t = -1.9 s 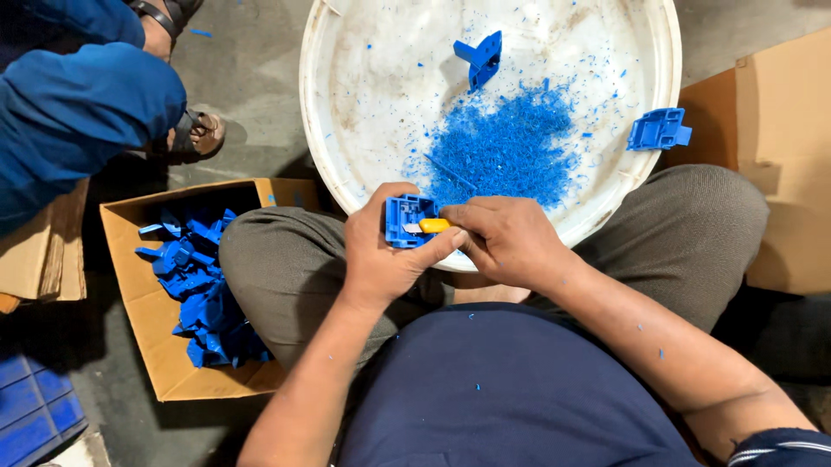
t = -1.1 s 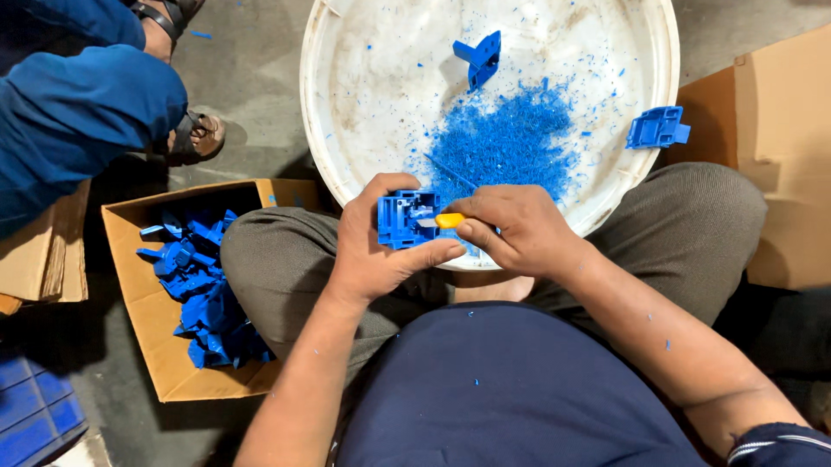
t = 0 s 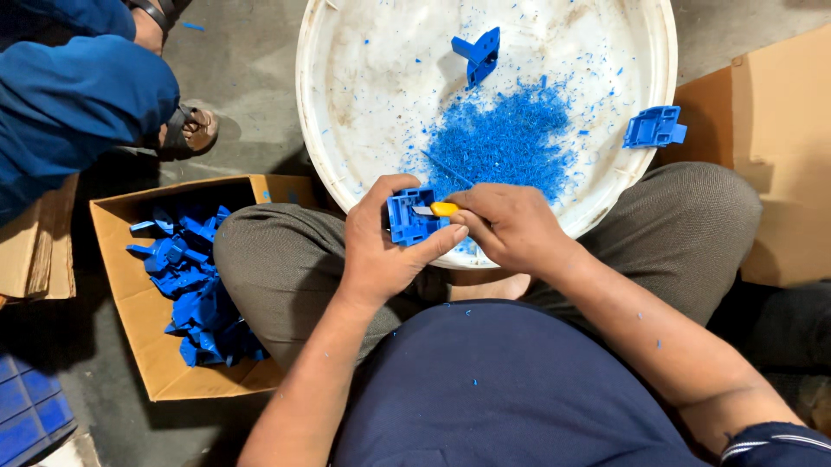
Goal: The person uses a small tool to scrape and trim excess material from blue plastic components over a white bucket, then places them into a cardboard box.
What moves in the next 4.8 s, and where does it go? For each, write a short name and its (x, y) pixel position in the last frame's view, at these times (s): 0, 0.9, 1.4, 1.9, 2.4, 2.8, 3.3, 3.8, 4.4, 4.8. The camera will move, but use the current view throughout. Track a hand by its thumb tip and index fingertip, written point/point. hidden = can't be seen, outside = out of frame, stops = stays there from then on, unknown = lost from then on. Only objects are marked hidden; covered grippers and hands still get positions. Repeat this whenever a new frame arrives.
blue plastic component: (413, 217) (415, 221) (414, 222) (415, 221) (415, 223) (411, 219) (421, 220) (433, 214) (406, 204) (414, 211)
yellow utility knife: (445, 209) (443, 213) (444, 213) (443, 215) (442, 215) (437, 210) (440, 207) (459, 206) (462, 197) (450, 210)
left hand: (459, 229)/(419, 191) (438, 227)/(419, 191) (439, 229)/(421, 193) (438, 228)/(420, 193) (440, 232)/(421, 199) (458, 226)/(417, 197) (463, 231)/(418, 189) (468, 221)/(436, 190) (452, 234)/(418, 188) (459, 237)/(418, 186)
right hand: (455, 216)/(449, 204) (453, 217)/(457, 215) (455, 216)/(459, 217) (454, 217)/(460, 216) (450, 219)/(443, 206) (463, 222)/(435, 194) (454, 208)/(453, 215) (473, 215)/(470, 215) (469, 204)/(461, 193) (457, 217)/(449, 201)

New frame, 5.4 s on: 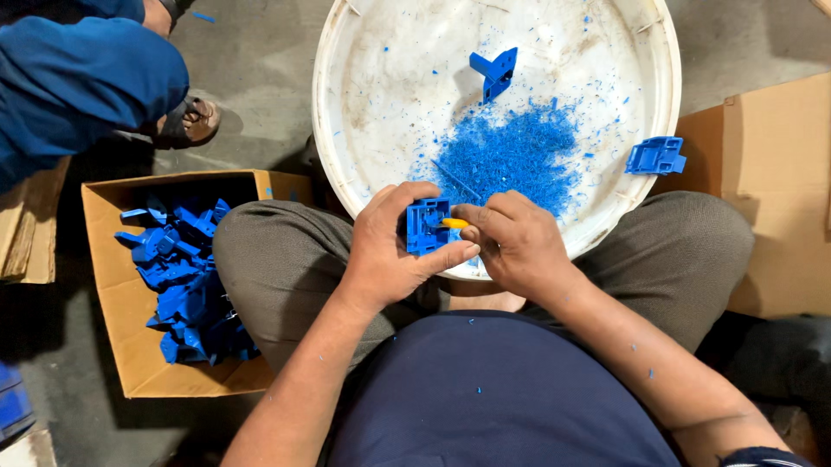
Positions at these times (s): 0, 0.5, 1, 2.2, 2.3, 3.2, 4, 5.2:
blue plastic component: (427, 226) (424, 223) (434, 231) (422, 228) (424, 227) (423, 228) (427, 236) (489, 186)
yellow utility knife: (454, 223) (454, 223) (452, 239) (449, 241) (448, 237) (447, 232) (449, 239) (547, 152)
left hand: (471, 251)/(436, 195) (469, 245)/(434, 203) (460, 260)/(446, 208) (451, 265)/(445, 209) (451, 268)/(447, 209) (462, 258)/(441, 205) (462, 271)/(448, 212) (501, 216)/(483, 160)
right hand: (466, 233)/(456, 212) (469, 232)/(456, 212) (463, 243)/(461, 244) (457, 249)/(457, 228) (455, 251)/(457, 227) (466, 244)/(455, 221) (458, 248)/(457, 237) (526, 176)/(519, 145)

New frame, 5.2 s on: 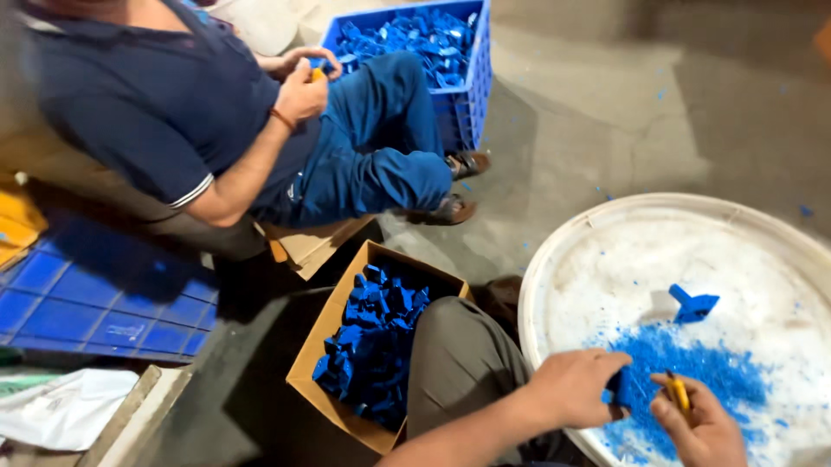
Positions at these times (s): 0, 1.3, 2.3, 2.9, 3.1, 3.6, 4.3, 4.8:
blue plastic component: (623, 388) (631, 405) (576, 360) (583, 374) (577, 358) (567, 399) (568, 395) (411, 276)
yellow utility knife: (679, 393) (678, 438) (627, 391) (598, 408) (580, 421) (627, 404) (620, 403) (669, 399)
left hand: (627, 419)/(624, 365) (622, 374)/(637, 368) (595, 359)/(584, 342) (600, 366)/(595, 355) (591, 355)/(582, 341) (567, 362)/(574, 365) (564, 363)/(567, 377) (417, 278)/(411, 271)
right hand: (651, 402)/(652, 373) (642, 417)/(641, 394) (637, 399)/(609, 393) (607, 410)/(593, 424) (589, 426)/(580, 423) (605, 410)/(611, 388) (599, 415)/(592, 396) (649, 397)/(644, 385)

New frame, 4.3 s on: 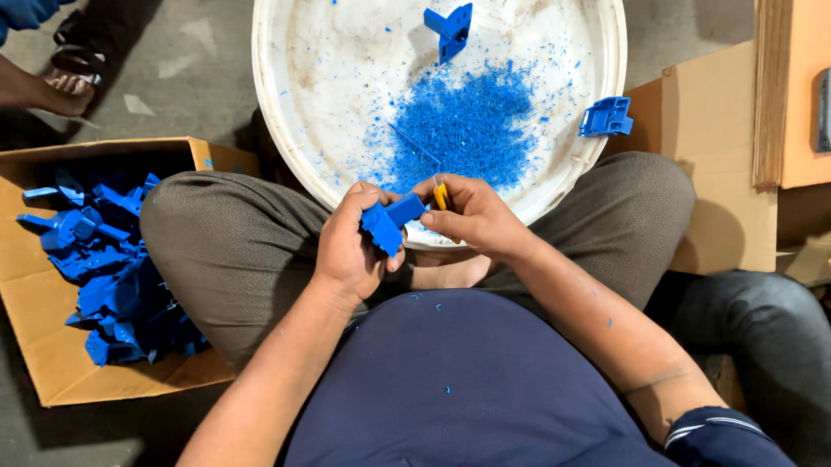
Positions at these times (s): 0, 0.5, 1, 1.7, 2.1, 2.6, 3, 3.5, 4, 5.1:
blue plastic component: (388, 223) (70, 206) hidden hidden hidden hidden hidden hidden hidden hidden
yellow utility knife: (441, 196) (486, 160) (482, 111) (504, 154) (502, 198) (531, 208) (561, 174) (579, 134) (600, 135) (547, 139)
blue plastic component: (451, 30) (451, 30) (451, 30) (454, 169) (473, 223) (503, 233) (537, 198) (554, 156) (560, 213) (521, 166)
white lidded bucket: (439, 65) (439, 65) (439, 65) (439, 65) (447, 65) (491, 105) (536, 365) stops
left hand: (368, 191)/(379, 204) (84, 204)/(65, 197) (292, 209)/(275, 190) (383, 207)/(355, 168) (412, 244)/(435, 189) (466, 237)/(455, 167) (272, 90)/(208, 104) (340, 118)/(322, 85) (438, 184)/(423, 143) (438, 268)/(423, 235)
right hand: (426, 222)/(415, 204) (469, 169)/(462, 158) (471, 131)/(474, 114) (478, 153)/(489, 141) (476, 196)/(485, 198) (511, 190)/(512, 188) (549, 152)/(551, 154) (557, 96)/(558, 99) (529, 76)/(532, 34) (525, 107)/(527, 105)

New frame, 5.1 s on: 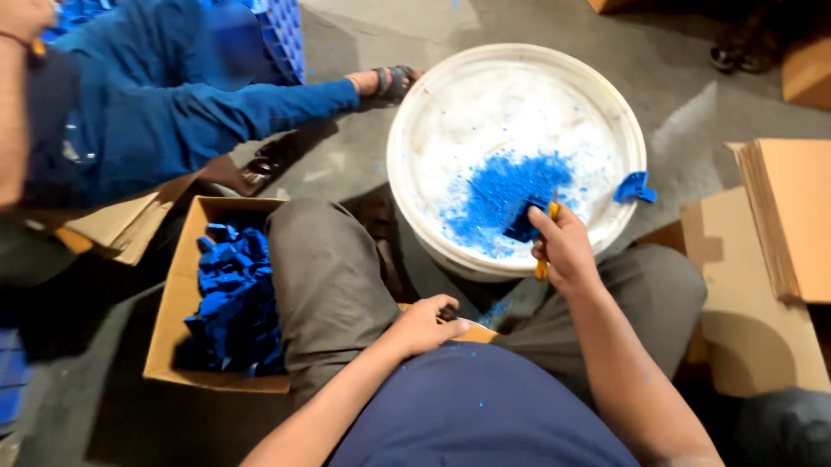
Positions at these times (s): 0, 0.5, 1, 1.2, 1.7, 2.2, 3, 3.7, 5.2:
yellow utility knife: (548, 230) (547, 232) (588, 228) (579, 216) (539, 180) (547, 169) (540, 180) (509, 184) (492, 202)
blue plastic component: (527, 221) (526, 227) (567, 215) (554, 213) (510, 177) (493, 174) (469, 176) (479, 185) (477, 209)
white lidded bucket: (517, 158) (511, 150) (532, 157) (534, 167) (486, 188) stops
left hand: (465, 322)/(454, 302) (492, 292)/(492, 263) (506, 276)/(504, 264) (500, 281)/(493, 267) (501, 185)/(497, 161) (493, 169)/(496, 157) (468, 167)/(466, 162) (477, 159)/(487, 161) (486, 173)/(484, 165)
right hand: (532, 208)/(534, 208) (532, 222)/(537, 225) (570, 210)/(574, 216) (558, 202)/(564, 207) (516, 175)/(521, 179) (521, 175)/(523, 163) (525, 186)/(528, 180) (514, 184)/(502, 176) (461, 227)/(494, 207)

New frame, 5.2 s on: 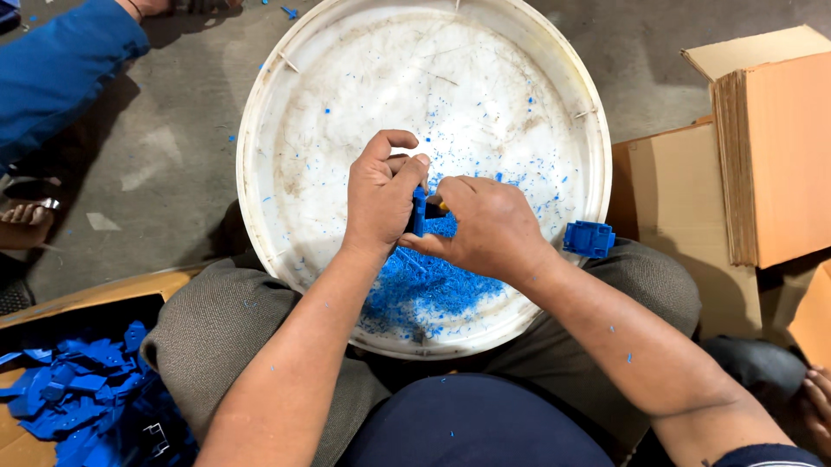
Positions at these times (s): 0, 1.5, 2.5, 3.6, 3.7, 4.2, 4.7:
yellow utility knife: (441, 205) (442, 205) (438, 217) (438, 222) (439, 219) (463, 173) (456, 175)
blue plastic component: (421, 210) (418, 205) (418, 203) (420, 202) (420, 200) (423, 193) (424, 193)
left hand: (425, 160)/(419, 147) (419, 154)/(416, 146) (419, 152)/(413, 143) (416, 147)/(410, 141) (415, 148)/(407, 141) (408, 146)/(420, 171) (412, 147)/(420, 173)
right hand: (406, 244)/(445, 211) (407, 238)/(448, 213) (403, 238)/(446, 224) (404, 236)/(449, 228) (409, 232)/(450, 225) (430, 208)/(454, 179) (420, 226)/(457, 183)

